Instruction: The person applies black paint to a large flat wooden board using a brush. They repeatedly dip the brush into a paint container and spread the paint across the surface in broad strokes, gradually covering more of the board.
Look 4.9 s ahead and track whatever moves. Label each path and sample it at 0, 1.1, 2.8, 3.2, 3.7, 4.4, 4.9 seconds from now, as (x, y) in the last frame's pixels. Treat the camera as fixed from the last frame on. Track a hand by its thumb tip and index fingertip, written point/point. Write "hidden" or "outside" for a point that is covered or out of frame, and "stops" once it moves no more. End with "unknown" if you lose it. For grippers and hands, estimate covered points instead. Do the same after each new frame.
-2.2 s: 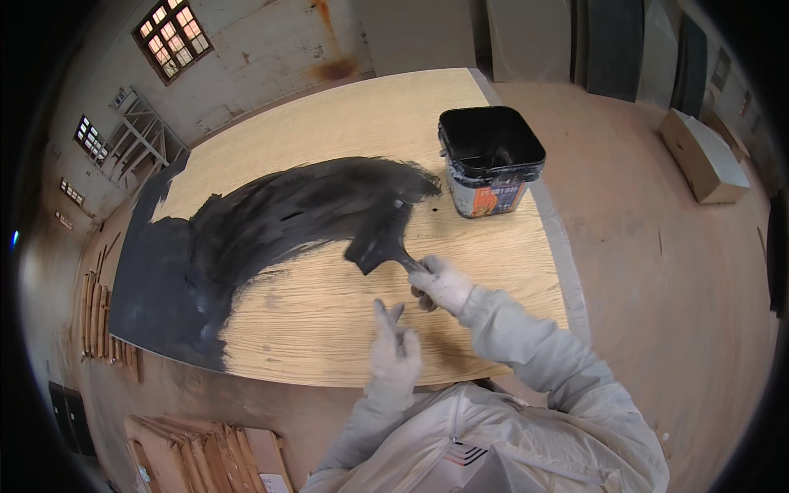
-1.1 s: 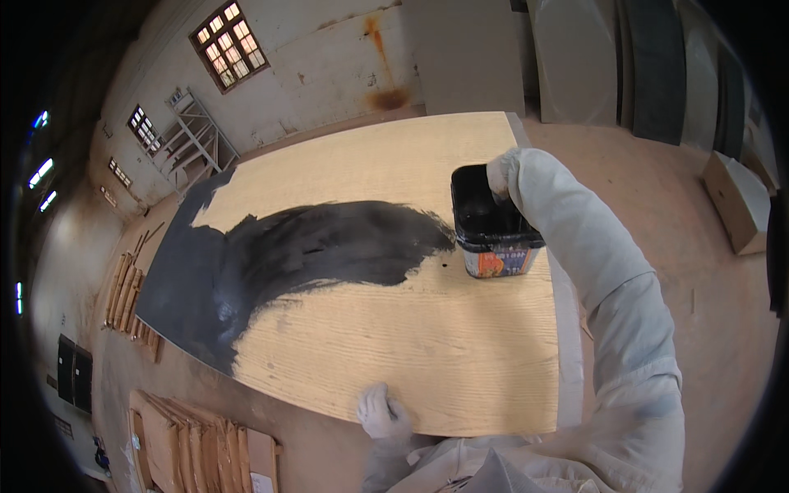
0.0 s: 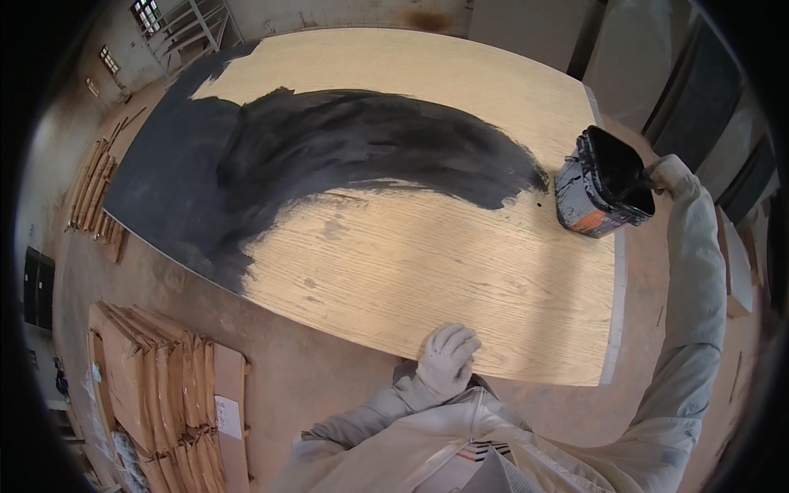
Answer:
wide black paint brush: (639, 185) (579, 305) (548, 342) (355, 319) (580, 361) (358, 343) (284, 283)
left hand: (467, 358)/(478, 340) (348, 402)/(336, 381) (289, 393)/(286, 384) (284, 387)/(281, 380) (292, 391)/(289, 382) (282, 391)/(279, 384) (271, 399)/(269, 394)
right hand: (654, 182)/(654, 185) (595, 339)/(598, 322) (535, 376)/(548, 357) (364, 370)/(366, 342) (566, 389)/(579, 371) (360, 393)/(370, 367) (292, 323)/(300, 300)

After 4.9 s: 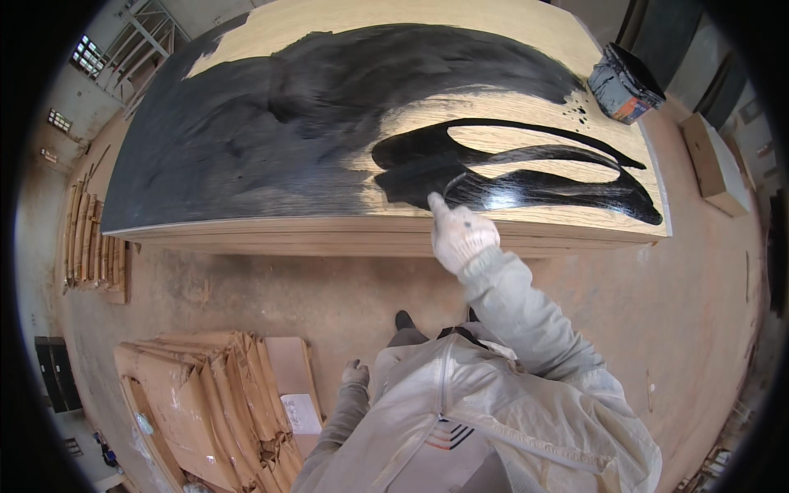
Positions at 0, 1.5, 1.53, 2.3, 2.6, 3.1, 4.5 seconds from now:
wide black paint brush: (422, 182) (585, 122) (592, 128) (587, 126) (644, 156) (629, 144) (638, 202)
left hand: (364, 365)/(357, 361) (371, 331)/(362, 327) (369, 330)/(361, 327) (377, 325)/(370, 322) (390, 336)/(382, 333) (395, 308)/(386, 303) (377, 339)/(371, 335)
right hand: (442, 222)/(441, 197) (590, 137)/(585, 132) (594, 141)/(588, 136) (604, 150)/(598, 140) (647, 171)/(646, 163) (640, 163)/(636, 155) (646, 224)/(644, 213)

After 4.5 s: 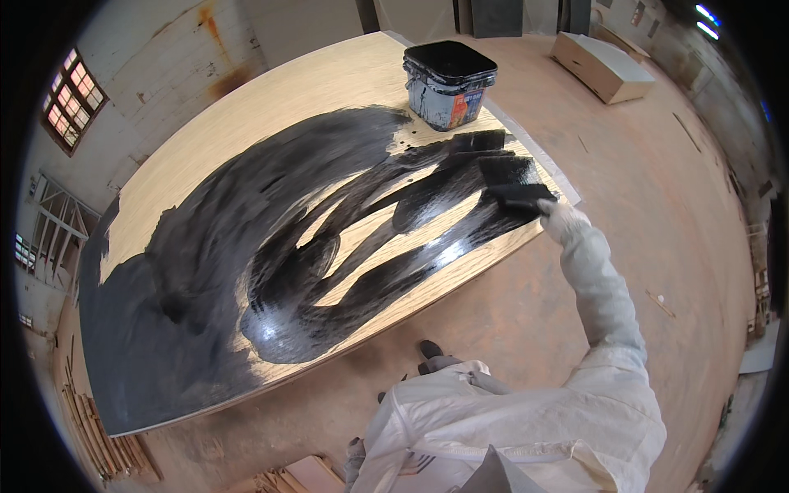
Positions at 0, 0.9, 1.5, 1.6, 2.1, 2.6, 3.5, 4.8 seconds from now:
wide black paint brush: (524, 197) (531, 225) (465, 289) (483, 276) (364, 325) (430, 237) (387, 199) (378, 171)
left hand: (362, 436)/(356, 433) (352, 421)/(346, 417) (349, 424)/(343, 419) (350, 427)/(346, 423) (346, 440)/(341, 438) (357, 444)/(353, 443) (362, 432)/(357, 431) (387, 442)/(383, 442)
right hand: (544, 216)/(538, 203) (552, 253)/(549, 236) (501, 321)/(492, 299) (514, 309)/(507, 289) (405, 359)/(395, 334) (464, 253)/(460, 232) (427, 217)/(417, 199) (413, 182)/(394, 166)

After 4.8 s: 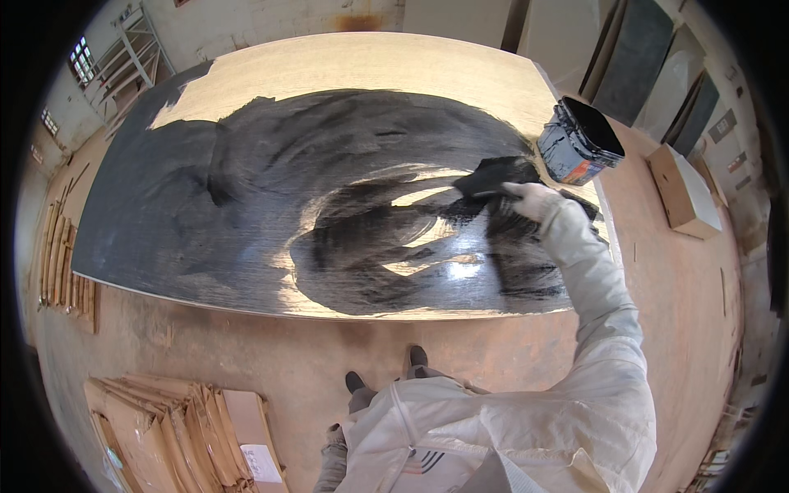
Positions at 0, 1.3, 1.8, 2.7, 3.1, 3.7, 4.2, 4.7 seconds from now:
wide black paint brush: (488, 181) (374, 191) (328, 204) (386, 242) (469, 218) (479, 230) (451, 255) (330, 232)
left hand: (342, 422)/(336, 420) (320, 416)/(316, 412) (330, 432)/(326, 429) (335, 429)/(330, 427) (357, 439)/(351, 437) (366, 430)/(360, 428) (346, 410)/(341, 408) (358, 438)/(354, 436)
right hand: (513, 208)/(502, 186) (399, 215)/(391, 192) (364, 218)/(353, 195) (433, 231)/(405, 221) (506, 206)/(488, 195) (504, 235)/(500, 215) (488, 242)/(477, 228) (352, 216)/(341, 202)

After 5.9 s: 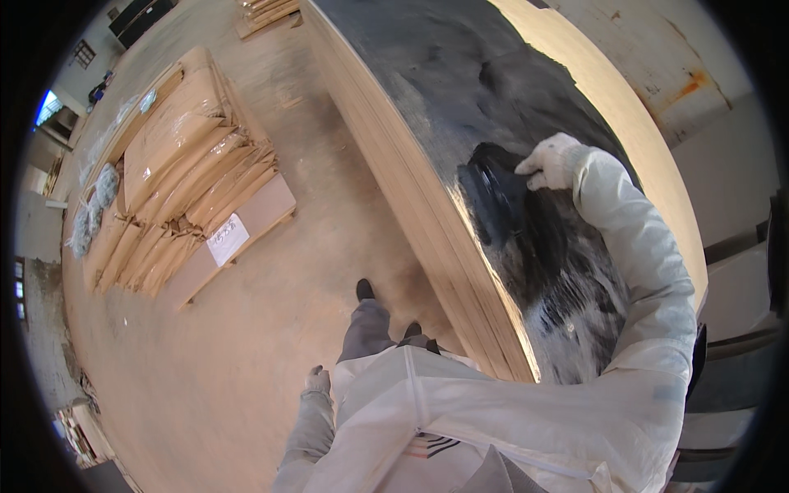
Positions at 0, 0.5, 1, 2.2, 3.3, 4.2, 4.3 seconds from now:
wide black paint brush: (497, 191) (485, 192) (475, 166) (524, 304) (553, 333) (571, 423) (568, 417)
left hand: (326, 369)/(321, 365) (334, 381)/(328, 378) (325, 365)/(319, 361) (336, 392)/(331, 386) (367, 458)/(363, 453) (411, 483)/(404, 479) (411, 486)/(404, 481)
right hand: (534, 185)/(522, 168) (525, 194)/(511, 176) (509, 158)/(497, 142) (563, 292)/(550, 273) (587, 333)/(576, 312) (600, 422)/(595, 406) (598, 415)/(593, 399)

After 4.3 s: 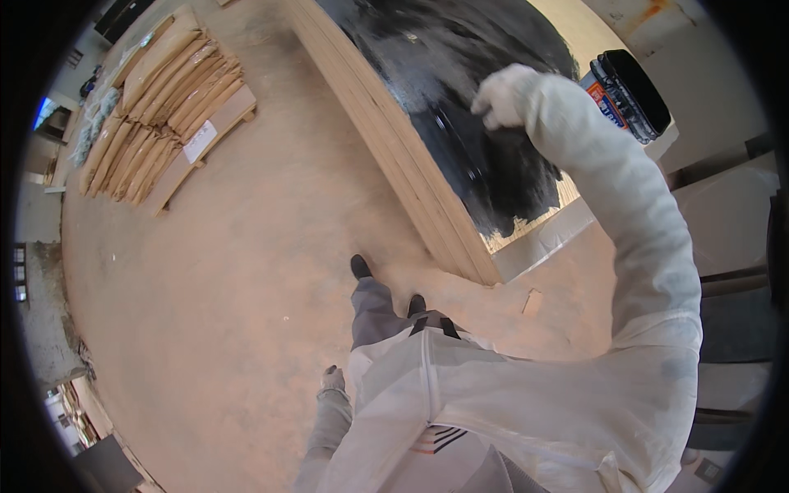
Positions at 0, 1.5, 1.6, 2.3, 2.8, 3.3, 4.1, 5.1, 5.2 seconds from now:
wide black paint brush: (451, 133) (509, 148) (493, 132) (439, 59) (431, 57) (520, 149) (512, 150) hidden hidden
square black paint bucket with orange label: (625, 99) (625, 99) (625, 99) (625, 99) (625, 99) (625, 99) (625, 99) (632, 75) (629, 69)
left hand: (340, 367)/(334, 364) (347, 343)/(341, 342) (346, 339)/(341, 339) (296, 266)/(293, 264) (307, 273)/(304, 271) (337, 290)/(333, 287) (363, 250)/(349, 231) (637, 91)/(620, 92) (634, 82)/(618, 84)
right hand: (493, 122)/(477, 105) (555, 171)/(537, 147) (541, 158)/(523, 133) (488, 48)/(463, 42) (477, 47)/(451, 39) (572, 150)/(545, 132) (552, 174)/(527, 151) (572, 182)/(565, 179) (580, 174)/(570, 176)

